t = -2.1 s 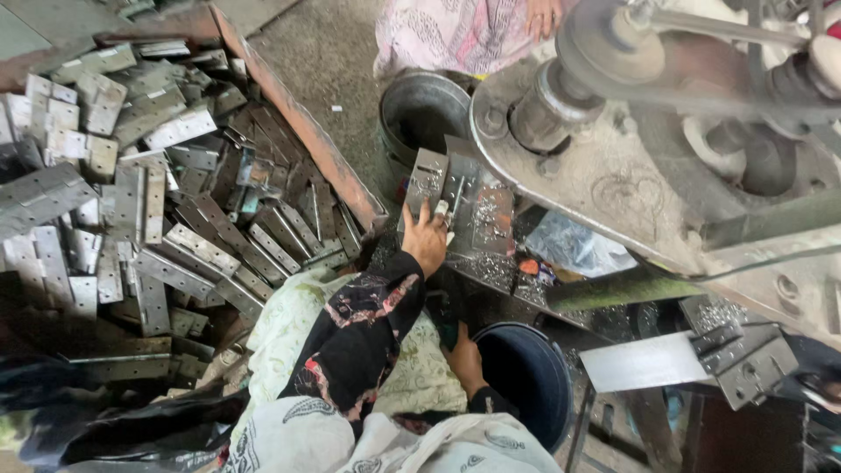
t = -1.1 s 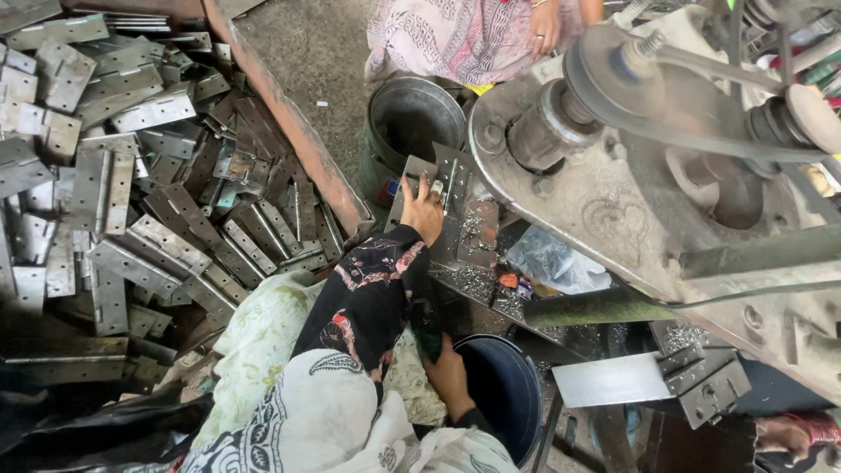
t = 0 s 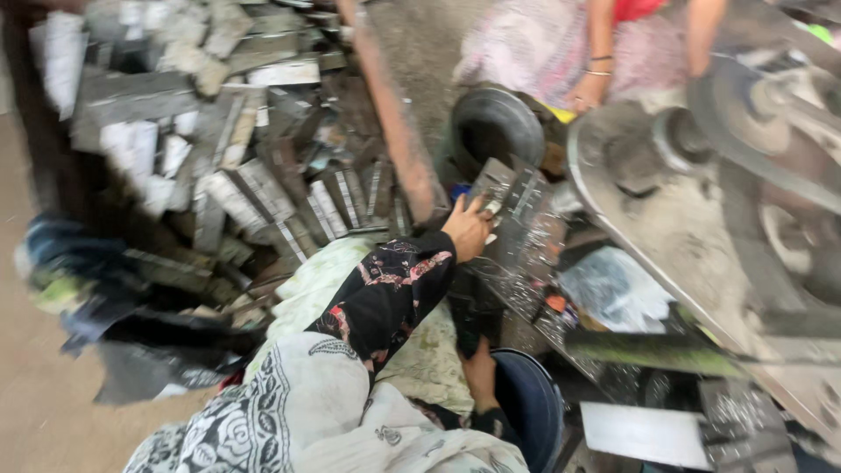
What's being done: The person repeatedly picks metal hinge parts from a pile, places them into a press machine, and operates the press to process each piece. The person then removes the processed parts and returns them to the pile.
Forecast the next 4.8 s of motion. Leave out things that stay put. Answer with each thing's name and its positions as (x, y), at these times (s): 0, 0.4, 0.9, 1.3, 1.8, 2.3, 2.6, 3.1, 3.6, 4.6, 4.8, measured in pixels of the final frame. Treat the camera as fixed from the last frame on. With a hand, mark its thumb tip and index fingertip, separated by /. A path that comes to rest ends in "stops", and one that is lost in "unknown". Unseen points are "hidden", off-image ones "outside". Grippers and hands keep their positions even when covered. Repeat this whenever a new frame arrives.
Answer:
steel butt hinge: (509, 206) (338, 197) (357, 200) (357, 200) hidden hidden hidden hidden hidden hidden hidden
steel butt hinge: hidden hidden (307, 240) (301, 237) (349, 196) (497, 246) (488, 242) (500, 238) (499, 242) (507, 225) (505, 227)
left hand: (488, 237)/(491, 217) (337, 192)/(326, 177) (307, 213)/(312, 208) (299, 219)/(305, 213) (348, 211)/(362, 198) (470, 272)/(488, 268) (453, 274)/(471, 265) (469, 266)/(491, 262) (474, 269)/(479, 252) (488, 254)/(484, 244) (484, 255)/(483, 241)
right hand: (456, 340)/(480, 324) (482, 342)/(498, 333) (485, 348)/(508, 335) (483, 349)/(505, 336) (467, 348)/(487, 335) (457, 346)/(480, 332) (455, 350)/(480, 335) (460, 357)/(487, 340) (453, 348)/(479, 331) (452, 348)/(480, 331) (444, 344)/(471, 326)

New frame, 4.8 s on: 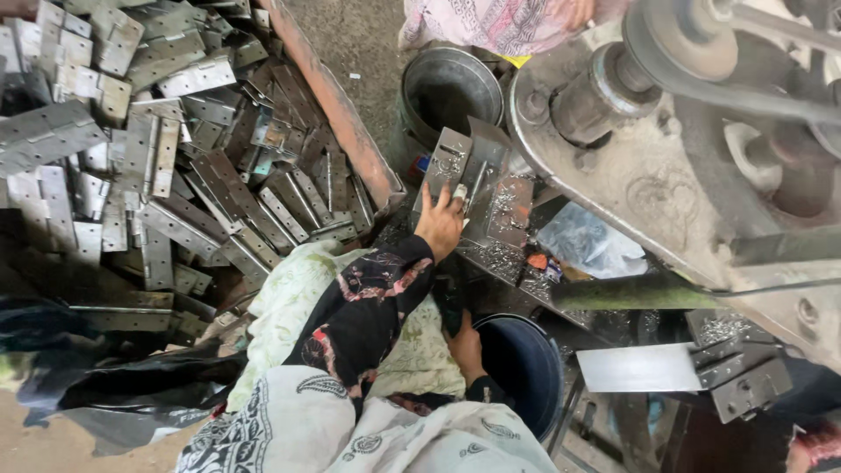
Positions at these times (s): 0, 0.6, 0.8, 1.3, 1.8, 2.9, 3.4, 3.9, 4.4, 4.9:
steel butt hinge: (476, 191) (482, 176) (485, 172) (486, 159) (471, 193) (506, 230) (466, 213) (472, 200) (473, 197) (476, 185)
dark green power tool: (449, 305) (451, 307) (456, 307) (449, 308) (462, 308) (468, 332) (468, 332) (465, 311) (452, 309) (451, 309)
left hand: (459, 223)/(457, 209) (469, 207)/(468, 194) (470, 202)/(469, 188) (473, 192)/(472, 176) (457, 227)/(458, 208) (481, 217)/(484, 201) (458, 256)/(453, 236) (455, 238)/(458, 217) (457, 232)/(455, 218) (461, 219)/(458, 201)
right hand: (437, 319)/(460, 296) (436, 321)/(461, 297) (449, 324)/(472, 301) (433, 325)/(459, 303) (455, 321)/(474, 302) (522, 253)/(534, 246) (462, 262)/(470, 238) (458, 324)/(480, 302) (441, 318)/(464, 299) (436, 319)/(460, 299)

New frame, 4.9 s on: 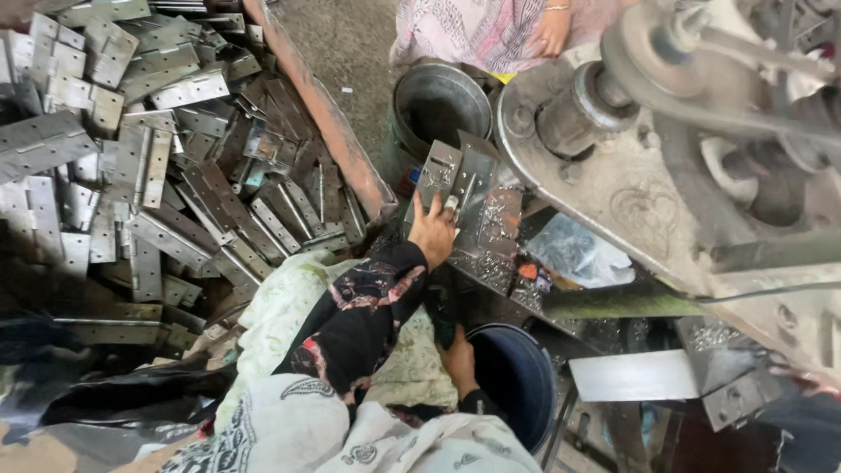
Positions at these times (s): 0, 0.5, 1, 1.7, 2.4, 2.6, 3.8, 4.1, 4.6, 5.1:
steel butt hinge: (467, 197) (476, 185) (476, 172) (344, 185) hidden hidden hidden hidden hidden hidden
steel butt hinge: hidden hidden hidden hidden (222, 186) (250, 189) (463, 207) (464, 206) (468, 199) (465, 206)
left hand: (452, 231)/(449, 213) (460, 221)/(458, 209) (459, 215)/(458, 202) (389, 192)/(389, 179) (235, 198)/(201, 182) (265, 195)/(236, 182) (448, 252)/(468, 242) (447, 250)/(471, 237) (449, 246)/(472, 235) (450, 240)/(449, 225)
right hand: (428, 331)/(452, 310) (434, 333)/(458, 314) (441, 337)/(463, 318) (464, 326)/(478, 315) (468, 329)/(485, 312) (460, 330)/(475, 318) (446, 338)/(466, 319) (434, 334)/(453, 322) (436, 333)/(458, 312) (449, 331)/(467, 313)

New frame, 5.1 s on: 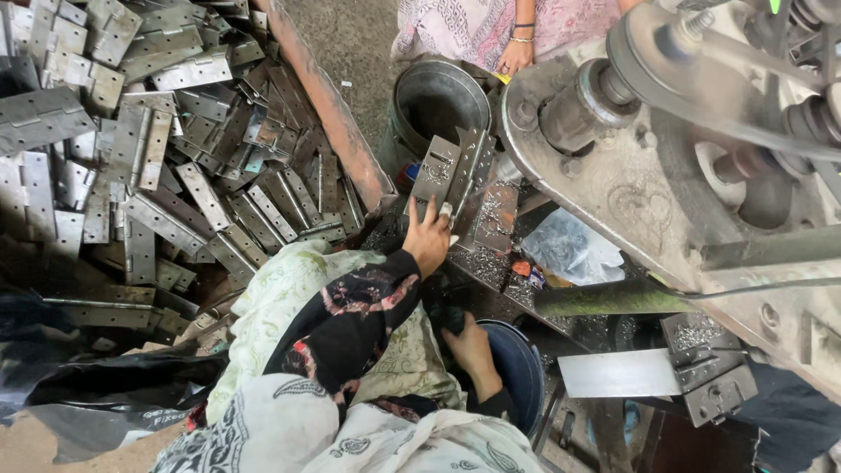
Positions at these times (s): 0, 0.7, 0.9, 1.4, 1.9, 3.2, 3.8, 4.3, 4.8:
steel butt hinge: (461, 204) (469, 192) (473, 185) (471, 177) (473, 169) (485, 250) (459, 217) (463, 206) (464, 202)
dark green power tool: (449, 317) (448, 321) (439, 319) (449, 321) (437, 318) (454, 339) (454, 339) (444, 333) (439, 328)
left hand: (445, 237)/(445, 222) (450, 225)/(450, 212) (453, 222)/(453, 208) (459, 214)/(458, 199) (461, 210)/(460, 194) (452, 237)/(456, 225) (446, 254)/(445, 229) (448, 240)/(443, 231) (448, 238)/(445, 228)
right hand: (441, 328)/(460, 310) (438, 333)/(460, 312) (430, 332)/(454, 313) (438, 336)/(457, 319) (423, 332)/(445, 312) (494, 271)/(497, 262) (450, 259)/(459, 236) (440, 356)/(459, 345) (434, 350)/(454, 342)

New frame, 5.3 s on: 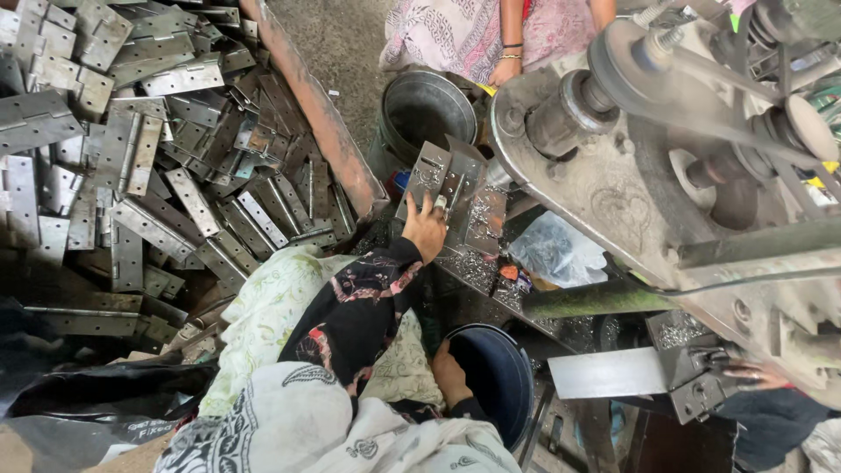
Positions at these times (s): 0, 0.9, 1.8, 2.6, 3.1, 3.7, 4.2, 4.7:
steel butt hinge: (453, 196) (457, 183) (430, 192) hidden hidden hidden hidden hidden
steel butt hinge: hidden hidden hidden hidden (188, 247) (263, 171) (416, 225) (424, 228)
dark green power tool: (430, 331) (438, 336) (431, 337) (444, 319) (444, 318) (444, 325) stops
left hand: (444, 232)/(439, 221) (442, 232)/(441, 217) (427, 211)/(426, 190) (236, 262)/(200, 247) (210, 237)/(173, 234) (239, 190)/(233, 180) (398, 217)/(400, 199) (414, 267)/(414, 257)
right hand: (428, 349)/(447, 343) (434, 359)/(452, 353) (437, 347)/(458, 333) (461, 339)/(479, 332) (435, 342)/(453, 334) (415, 347)/(433, 339) (414, 347)/(433, 337) (420, 355)/(440, 343)

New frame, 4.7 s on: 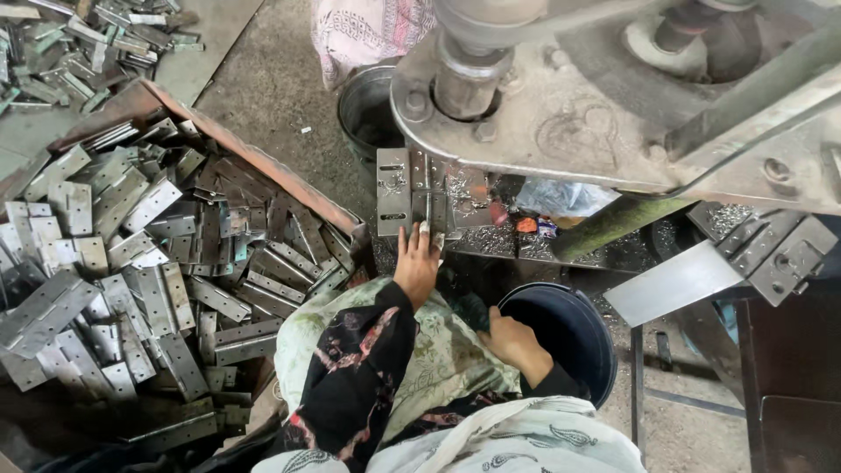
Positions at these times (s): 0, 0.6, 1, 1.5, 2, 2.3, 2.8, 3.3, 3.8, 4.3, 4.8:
steel butt hinge: (428, 217) (438, 202) (437, 196) (438, 197) (441, 190) (440, 175) (437, 165) (436, 161) (434, 216) (443, 226) (469, 221)
left hand: (436, 258)/(433, 248) (441, 243)/(452, 227) (437, 238)/(450, 222) (434, 228)/(427, 221) (435, 213)/(432, 204) (434, 209)/(433, 199) (431, 193)/(428, 183) (432, 190)/(427, 176) (430, 260)/(426, 242) (425, 247)/(427, 232) (416, 222)/(409, 204)
right hand: (480, 335)/(495, 315) (486, 330)/(502, 313) (471, 337)/(486, 313) (489, 334)/(503, 317) (489, 333)/(505, 314) (472, 338)/(490, 314) (482, 339)/(499, 320) (486, 332)/(502, 312) (485, 324)/(499, 309) (476, 276)/(485, 262) (486, 243)/(491, 223)

